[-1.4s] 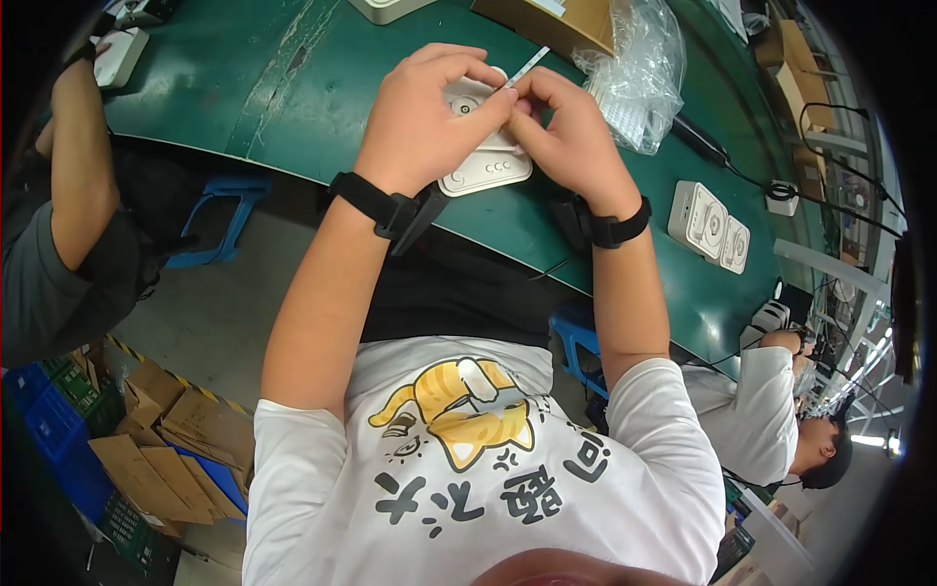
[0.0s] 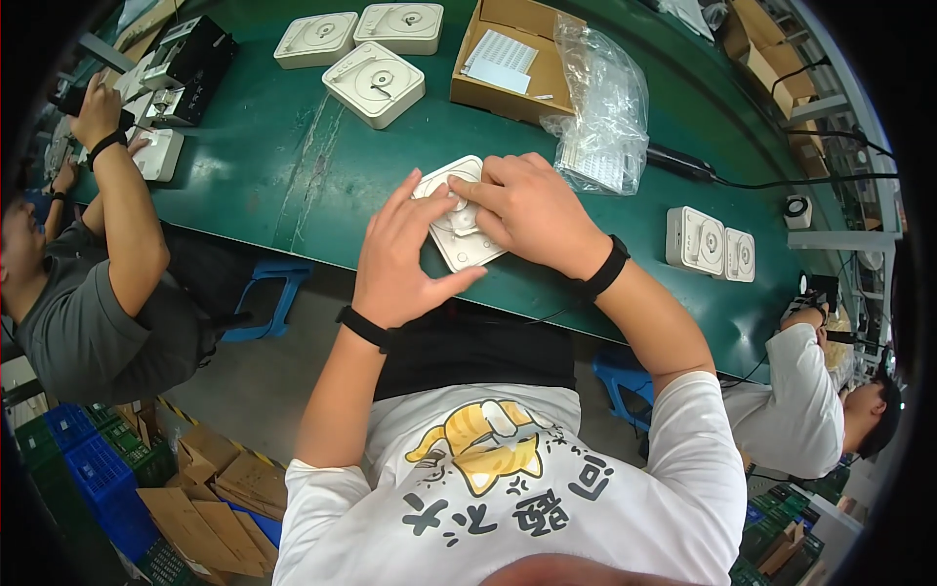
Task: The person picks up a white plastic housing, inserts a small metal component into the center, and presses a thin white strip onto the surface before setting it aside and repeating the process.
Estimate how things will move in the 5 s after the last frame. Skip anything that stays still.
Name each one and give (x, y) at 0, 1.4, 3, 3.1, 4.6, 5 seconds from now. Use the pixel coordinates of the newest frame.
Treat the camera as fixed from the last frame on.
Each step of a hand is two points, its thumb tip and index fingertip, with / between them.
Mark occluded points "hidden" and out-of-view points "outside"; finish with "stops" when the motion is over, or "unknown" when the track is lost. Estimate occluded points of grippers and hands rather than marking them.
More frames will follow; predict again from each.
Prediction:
white plastic housing: (463, 215) (465, 220) (457, 213) (457, 213) (454, 235) (451, 232)
left hand: (471, 260)/(453, 203) (460, 247)/(448, 211) (442, 226)/(438, 224) (441, 225)/(437, 224) (461, 227)/(449, 200) (459, 225)/(451, 197)
right hand: (481, 209)/(455, 183) (475, 210)/(475, 199) (463, 205)/(463, 184) (464, 205)/(463, 184) (480, 227)/(469, 213) (480, 225)/(469, 214)

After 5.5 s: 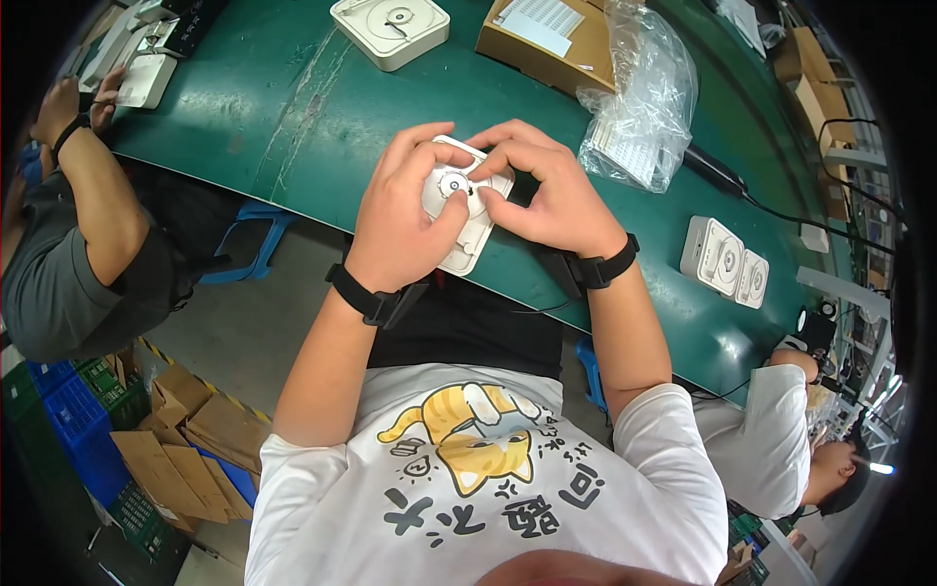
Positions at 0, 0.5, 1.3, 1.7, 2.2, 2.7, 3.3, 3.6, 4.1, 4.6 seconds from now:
white plastic housing: (463, 204) (456, 206) (707, 237) (732, 249) stops
white plastic housing: (389, 26) (389, 26) (389, 26) (387, 51) (431, 140) (429, 141) (446, 136) (434, 138) (449, 135) (432, 141)
left hand: (464, 196)/(462, 164) (463, 192)/(471, 154) (426, 145)/(422, 105) (395, 123)/(400, 68) (427, 194)/(419, 125) (422, 194)/(414, 128) (442, 193)/(434, 127) (439, 185)/(430, 119) (444, 190)/(439, 125) (427, 190)/(422, 125)
right hand: (486, 197)/(482, 180) (452, 261)/(451, 180) (681, 239)/(728, 233) (589, 91)/(579, 62) (535, 53)/(545, 35) (521, 28)/(523, 4) (539, 44)/(547, 42) (550, 45)/(551, 44) (575, 31)/(580, 31) (570, 18)/(572, 15)

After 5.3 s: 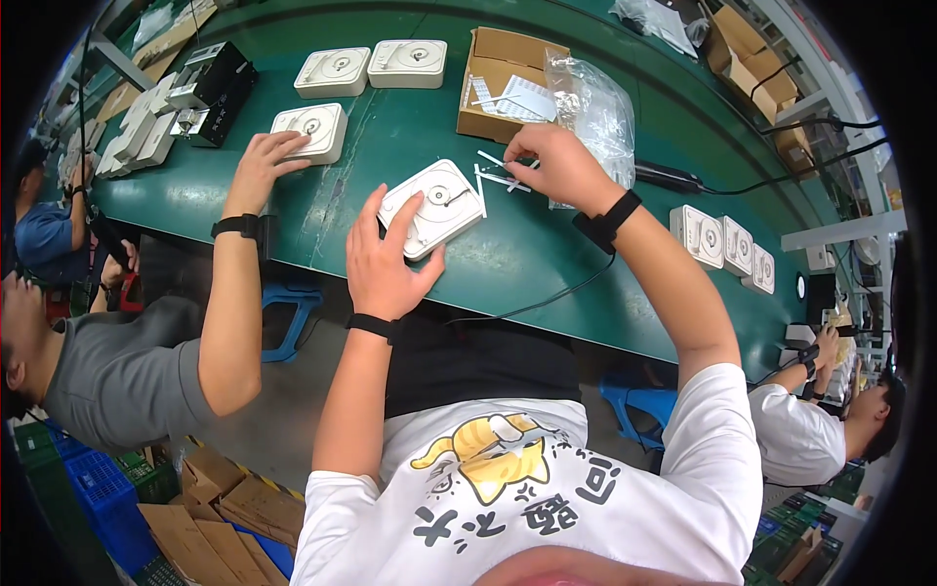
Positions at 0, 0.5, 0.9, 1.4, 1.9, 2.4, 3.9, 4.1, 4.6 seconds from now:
white plastic housing: (432, 208) (440, 201) (440, 201) (446, 207) (453, 208) (449, 210) (440, 202) (440, 202) (458, 255)
thin white strip: hidden (479, 212) (490, 210) (507, 194) (499, 193) (498, 198) (502, 187) (499, 185) (486, 224)
left hand: (434, 248)/(421, 196) (446, 225)/(439, 200) (462, 227)/(456, 216) (460, 211)/(446, 202) (456, 205)/(451, 201) (459, 207)/(453, 204) (462, 209)/(457, 207) (459, 217)/(455, 206) (444, 243)/(439, 217)
right hand: (511, 167)/(512, 159) (479, 219)/(482, 213) (469, 225)/(467, 217) (480, 202)/(480, 196) (476, 199)/(474, 191) (476, 207)/(476, 196) (473, 198)/(490, 186) (471, 203)/(482, 182) (473, 239)/(475, 217)

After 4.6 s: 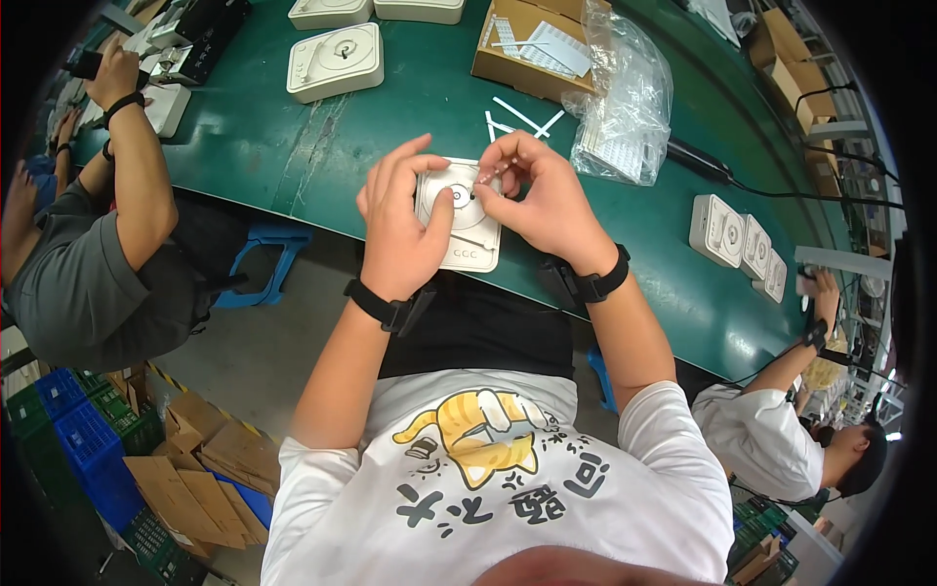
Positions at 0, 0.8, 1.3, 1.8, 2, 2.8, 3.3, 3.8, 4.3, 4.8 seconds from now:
thin white strip: (493, 182) (497, 211) (494, 194) (463, 171) (426, 187) (431, 193) hidden hidden hidden hidden
left hand: (443, 199)/(439, 168) (449, 199)/(452, 184) (452, 201)/(455, 184) (463, 184)/(462, 175) (442, 191)/(443, 181) (421, 200)/(417, 189) (460, 259)/(446, 228) (468, 272)/(450, 197) (461, 273)/(457, 211) (458, 271)/(461, 213)
right hand: (476, 196)/(482, 172) (483, 212)/(485, 198) (484, 198)/(481, 178) (481, 196)/(475, 168) (483, 201)/(472, 178) (482, 202)/(472, 187) (478, 211)/(453, 198) (471, 220)/(478, 206) (480, 220)/(485, 204) (475, 216)/(479, 199)

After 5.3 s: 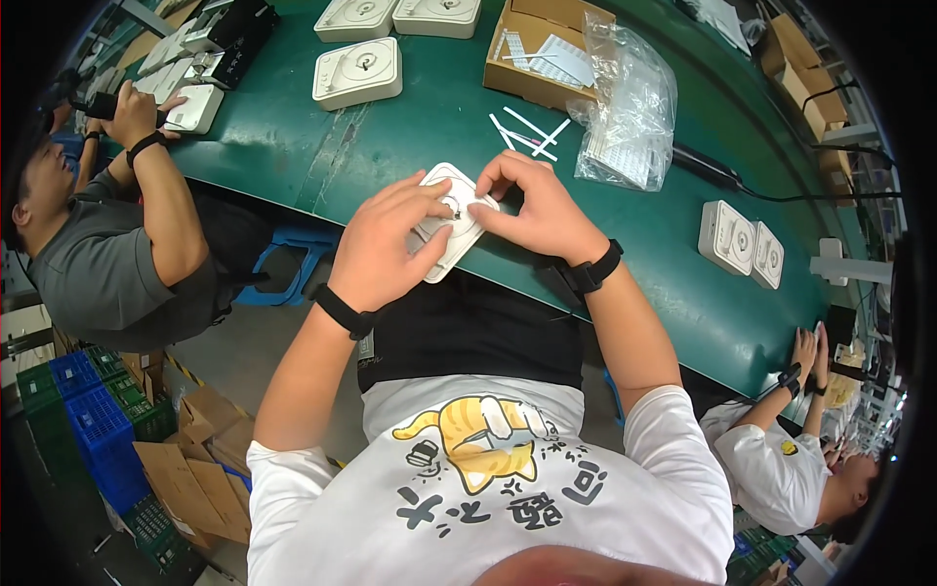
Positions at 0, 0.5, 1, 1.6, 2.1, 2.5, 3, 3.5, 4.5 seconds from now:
white plastic housing: (448, 220) (453, 207) (448, 222) (540, 262) (701, 283) stops
white plastic housing: (357, 72) (357, 72) (357, 72) (357, 72) (363, 79) (370, 157) (456, 208) (460, 209) (482, 210)
thin white strip: hidden hidden hidden hidden hidden hidden (528, 118) (544, 145) (487, 136)
left hand: (448, 241)/(448, 209) (448, 220)/(444, 213) (445, 213)/(435, 194) (415, 200)/(398, 160) (366, 135)/(354, 97) (401, 177)/(372, 130) (462, 214)/(454, 179) (463, 208)/(456, 200) (499, 172)/(499, 167)
right hand: (472, 212)/(487, 194) (455, 205)/(483, 192) (466, 205)/(478, 192) (520, 311)/(562, 223) (570, 200)/(581, 192) (514, 166)/(525, 162) (528, 143)/(526, 138) (549, 140)/(552, 134) (510, 175)/(502, 155)

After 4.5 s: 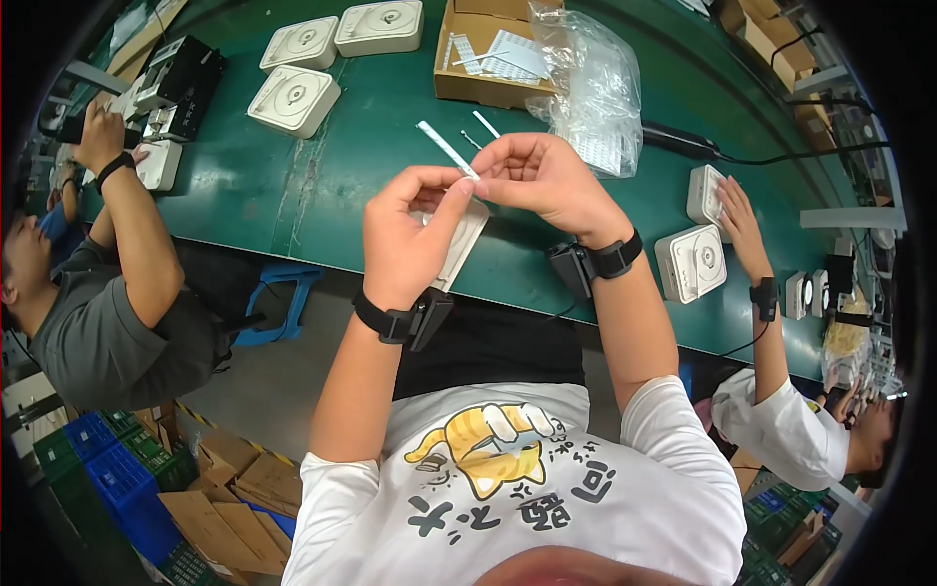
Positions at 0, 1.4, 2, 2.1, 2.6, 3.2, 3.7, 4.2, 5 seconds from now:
white plastic housing: (454, 237) (454, 237) (454, 237) (454, 237) (454, 237) (454, 237) (445, 230) (448, 238) (443, 210)
thin white strip: (448, 151) (456, 134) (471, 124) (471, 123) (470, 121) (487, 124) (490, 149) (495, 169) (488, 169)
thin strip with pink tip: hidden (450, 181) (424, 145) (426, 122) (465, 59) hidden hidden hidden hidden
left hand: (466, 186)/(465, 181) (454, 194)/(430, 165) (410, 144)/(406, 110) (413, 112)/(408, 84) (450, 31)/(438, 21) (427, 118)/(425, 96) (434, 232)/(427, 204) (448, 231)/(441, 220) (453, 207)/(446, 203)
right hand: (478, 188)/(468, 167) (462, 178)/(455, 160) (470, 167)/(465, 151) (472, 163)/(468, 148) (470, 158)/(468, 146) (472, 159)/(475, 149) (467, 170)/(476, 163) (461, 192)/(466, 180) (463, 194)/(462, 175)

